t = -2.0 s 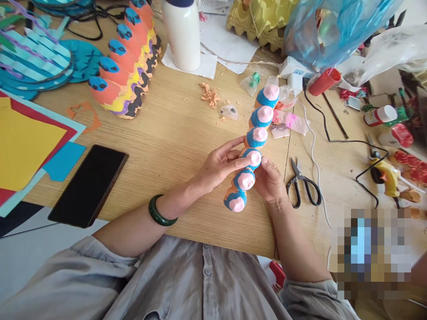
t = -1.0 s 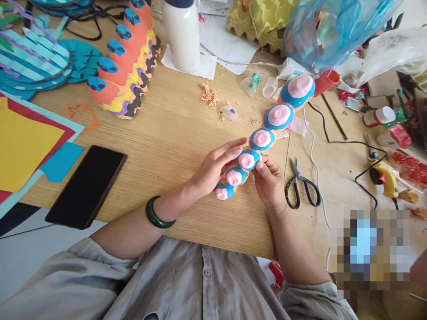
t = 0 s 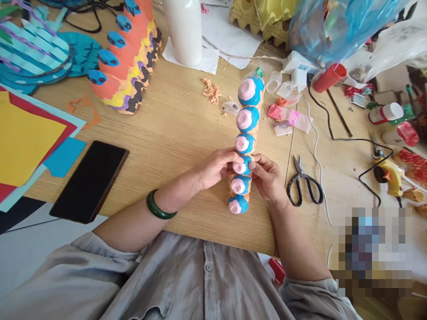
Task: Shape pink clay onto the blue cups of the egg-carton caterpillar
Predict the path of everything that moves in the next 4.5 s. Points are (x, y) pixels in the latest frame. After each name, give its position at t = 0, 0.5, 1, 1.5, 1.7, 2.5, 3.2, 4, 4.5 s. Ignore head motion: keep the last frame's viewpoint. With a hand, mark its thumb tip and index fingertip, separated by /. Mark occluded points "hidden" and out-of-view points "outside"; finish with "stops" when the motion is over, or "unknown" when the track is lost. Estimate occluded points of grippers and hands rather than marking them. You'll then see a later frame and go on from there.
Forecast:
blue and pink egg-carton caterpillar: (244, 155) (244, 153) (251, 148) (252, 148) stops
left hand: (248, 160)/(238, 162) (253, 163)/(246, 156) (254, 165)/(253, 143) (256, 163)/(252, 139) (256, 168)/(259, 146) (257, 159)/(251, 131) (254, 156)/(254, 139) (254, 157)/(257, 141) (252, 156)/(258, 144)
right hand: (250, 162)/(249, 164) (250, 158)/(250, 162) (259, 152)/(255, 158) (262, 154)/(257, 159) (268, 157)/(261, 160) (266, 155)/(258, 158) (261, 156)/(258, 159) stops

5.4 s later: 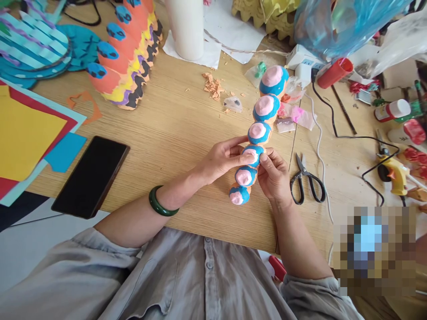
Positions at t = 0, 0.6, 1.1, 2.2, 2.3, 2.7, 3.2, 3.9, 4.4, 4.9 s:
blue and pink egg-carton caterpillar: (256, 145) (257, 145) (255, 145) (257, 146) (256, 146) (254, 145) (247, 139) stops
left hand: (258, 158)/(259, 140) (255, 146)/(257, 142) (258, 155)/(255, 138) (259, 160)/(254, 138) (258, 157)/(254, 140) (257, 155)/(256, 142) (251, 151)/(251, 134) (249, 143)/(250, 135) (250, 148)/(247, 139) (253, 143)/(248, 137)
right hand: (262, 152)/(259, 156) (263, 153)/(260, 157) (261, 153)/(257, 156) (265, 150)/(257, 157) (265, 150)/(256, 157) (261, 146)/(253, 151) (253, 142)/(250, 152) (253, 144)/(248, 153) (249, 147)/(244, 154) (257, 141)/(250, 148)

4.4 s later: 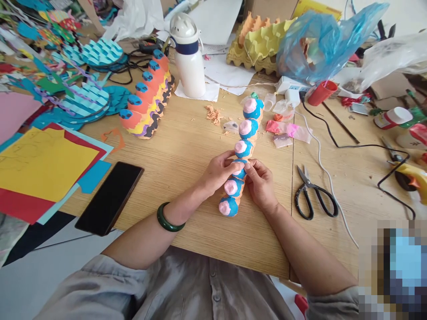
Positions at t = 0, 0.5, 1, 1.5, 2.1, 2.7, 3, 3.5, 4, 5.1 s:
blue and pink egg-carton caterpillar: (242, 159) (244, 158) (252, 170) (252, 174) (248, 179) stops
left hand: (247, 163)/(245, 156) (248, 158)/(245, 154) (256, 173)/(254, 161) (249, 163)/(256, 153) (255, 168)/(253, 157) (253, 166)/(254, 158) (253, 166)/(253, 158) (256, 168)/(253, 159) (254, 165)/(251, 162) (253, 165)/(250, 161)
right hand: (245, 162)/(243, 170) (252, 156)/(247, 163) (262, 166)/(254, 164) (260, 168)/(256, 169) (255, 174)/(253, 173) (255, 176)/(253, 172) (254, 175)/(252, 172) stops

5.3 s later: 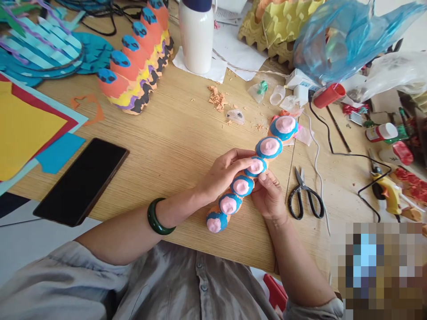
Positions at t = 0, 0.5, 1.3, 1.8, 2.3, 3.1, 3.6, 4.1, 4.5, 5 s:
left hand: (254, 158)/(256, 157) (262, 162)/(256, 155) (257, 163)/(253, 155) (256, 156)/(256, 154) (260, 163)/(258, 153) (264, 173)/(257, 154) (259, 160)/(255, 155) (259, 162)/(258, 153) (262, 165)/(255, 155) (262, 166)/(255, 155)

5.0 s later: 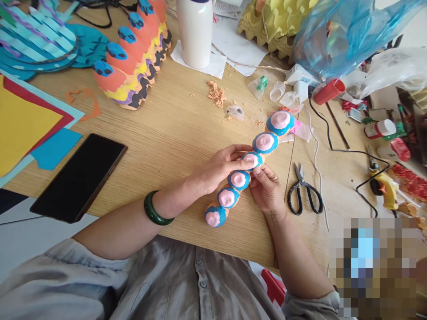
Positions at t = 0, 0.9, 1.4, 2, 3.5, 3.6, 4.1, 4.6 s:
left hand: (263, 160)/(255, 150) (261, 165)/(259, 148) (263, 171)/(255, 151) (256, 171)/(256, 151) (260, 168)/(258, 153) stops

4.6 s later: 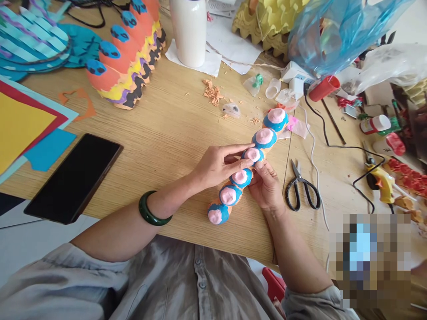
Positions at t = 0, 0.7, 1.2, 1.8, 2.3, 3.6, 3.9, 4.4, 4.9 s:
left hand: (256, 163)/(256, 147) (260, 159)/(255, 150) (260, 155)/(255, 150) (260, 156)/(253, 151) (260, 157)/(255, 150) (253, 146)/(255, 150) (261, 160)/(258, 148) (252, 165)/(254, 152) (254, 164)/(255, 152)

